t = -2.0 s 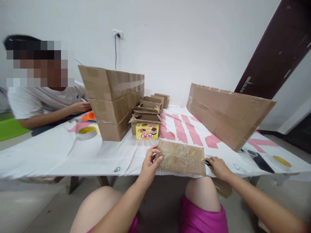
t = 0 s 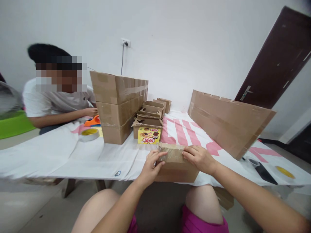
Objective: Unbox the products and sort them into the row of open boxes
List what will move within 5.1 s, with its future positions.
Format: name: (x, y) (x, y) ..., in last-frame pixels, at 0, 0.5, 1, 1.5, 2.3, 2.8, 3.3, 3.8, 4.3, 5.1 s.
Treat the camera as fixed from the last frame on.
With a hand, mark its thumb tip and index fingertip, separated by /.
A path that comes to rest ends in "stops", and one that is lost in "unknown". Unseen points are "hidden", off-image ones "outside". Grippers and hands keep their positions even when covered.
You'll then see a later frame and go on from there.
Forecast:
green utility knife: (227, 178) (227, 178) (227, 178) (227, 178) (227, 178) (211, 171) (196, 163) (190, 163) (187, 161) (189, 154)
left hand: (164, 162)/(167, 153) (164, 162)/(167, 153) (163, 162)/(167, 154) (164, 163)/(167, 151) (165, 164)/(166, 152) (166, 165)/(169, 156) (166, 164)/(170, 157) stops
right hand: (186, 156)/(183, 156) (185, 158)/(183, 158) (183, 153)/(181, 153) (178, 151)/(176, 152) (193, 152)/(191, 152) (211, 174)/(209, 168) (201, 170)/(192, 157) (194, 170)/(187, 159) (191, 166)/(185, 156) (189, 157)/(186, 147)

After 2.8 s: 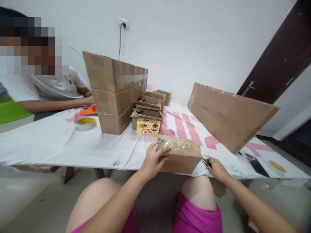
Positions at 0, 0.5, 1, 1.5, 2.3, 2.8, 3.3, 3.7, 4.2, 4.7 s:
green utility knife: (208, 164) (196, 156) (190, 156) (187, 153) (189, 146) (176, 149) (187, 134) (200, 197) (207, 176) (191, 153)
right hand: (208, 166)/(206, 161) (200, 162)/(192, 150) (193, 162)/(187, 152) (190, 158)/(185, 149) (189, 149)/(186, 140) (180, 148)/(179, 147) (186, 137)/(185, 134) (204, 192)/(200, 194) (205, 180)/(200, 171) (196, 156)/(191, 149)

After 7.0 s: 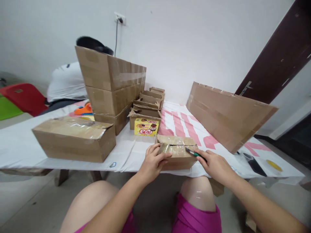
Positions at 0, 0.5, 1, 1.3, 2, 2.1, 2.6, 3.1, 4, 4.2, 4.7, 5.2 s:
green utility knife: (195, 154) (193, 154) (189, 152) (189, 151) (191, 155) (190, 154) (189, 151) (205, 151) (178, 132) (175, 133) (187, 133) (197, 143)
left hand: (165, 159)/(171, 155) (165, 158)/(170, 154) (165, 158)/(171, 154) (166, 158)/(171, 154) (165, 159)/(171, 154) (165, 158)/(171, 154) (167, 160)/(174, 157) (165, 158)/(171, 148) (163, 157)/(169, 148) stops
right hand: (198, 156)/(193, 150) (195, 156)/(190, 150) (192, 156)/(190, 148) (192, 155)/(189, 147) (195, 158)/(191, 151) (194, 157)/(190, 150) (192, 154)/(189, 146) (204, 152)/(201, 145) (181, 135)/(173, 132) (175, 136)/(172, 136) (184, 136)/(183, 136) (191, 148)/(191, 148)

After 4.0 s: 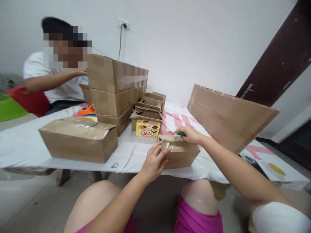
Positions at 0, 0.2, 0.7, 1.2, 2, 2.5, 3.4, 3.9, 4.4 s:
green utility knife: (180, 134) (176, 135) (188, 136) (198, 145) (207, 193) (211, 160) hidden hidden hidden
left hand: (165, 158)/(170, 150) (164, 159)/(170, 150) (164, 158)/(170, 152) (164, 157)/(170, 152) (165, 157)/(169, 146) (168, 157)/(169, 157) (165, 161)/(171, 156) (165, 161)/(170, 158) (164, 161)/(169, 159)
right hand: (182, 137)/(175, 134) (177, 138)/(173, 137) (185, 138)/(184, 138) (193, 150)/(193, 150) (210, 202)/(209, 194) (209, 161)/(210, 160) (175, 152)/(173, 150) (174, 146)/(171, 144) (166, 150)/(158, 145)

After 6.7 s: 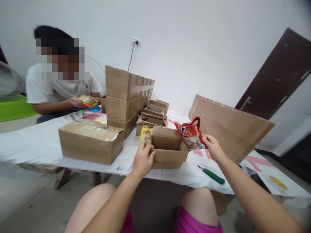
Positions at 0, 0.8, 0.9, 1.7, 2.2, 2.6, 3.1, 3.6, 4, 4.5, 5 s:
small taped cardboard box: (166, 149) (153, 143) (153, 143) (153, 143) (153, 143) (153, 143) (152, 137) (154, 131) (157, 129) (158, 128) (161, 127)
red snack bag: (191, 135) (192, 164) (192, 165) (213, 141) (194, 174) (157, 157) (160, 152) (160, 143) (160, 140) stops
left hand: (152, 151)/(153, 150) (171, 174)/(178, 171) (173, 178)/(179, 170) unknown
right hand: (200, 137)/(201, 141) (206, 158)/(202, 162) (205, 164)/(202, 164) (216, 140)/(215, 138) (195, 174)/(193, 167) (188, 174)/(186, 170) stops

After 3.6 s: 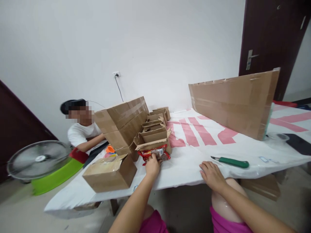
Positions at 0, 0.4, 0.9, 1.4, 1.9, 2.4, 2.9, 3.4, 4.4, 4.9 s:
small taped cardboard box: (153, 144) (154, 141) (154, 140) (155, 138) (154, 137) (154, 138) (153, 135) stops
red snack bag: (155, 155) (154, 152) (154, 150) (154, 152) (154, 149) (154, 147) (152, 151) stops
cardboard box with shiny taped top: (110, 173) (110, 173) (110, 173) (110, 173) (110, 173) (110, 173) (111, 174) (161, 151) (183, 163) (180, 165)
left hand: (159, 160)/(155, 157) (158, 158)/(154, 155) (160, 160)/(157, 155) (162, 160)/(160, 155) (157, 162)/(154, 151) (156, 156)/(152, 146) (123, 165)/(119, 162) (155, 175)/(158, 170) (178, 176)/(172, 163) (161, 167)/(163, 158)
right hand: (202, 170)/(199, 167) (202, 170)/(200, 166) (202, 170)/(200, 166) (202, 170)/(200, 166) (202, 170)/(200, 166) (202, 170)/(200, 166) (202, 170)/(200, 167) (202, 170)/(200, 167) (207, 166)/(204, 167) (211, 160)/(209, 159)

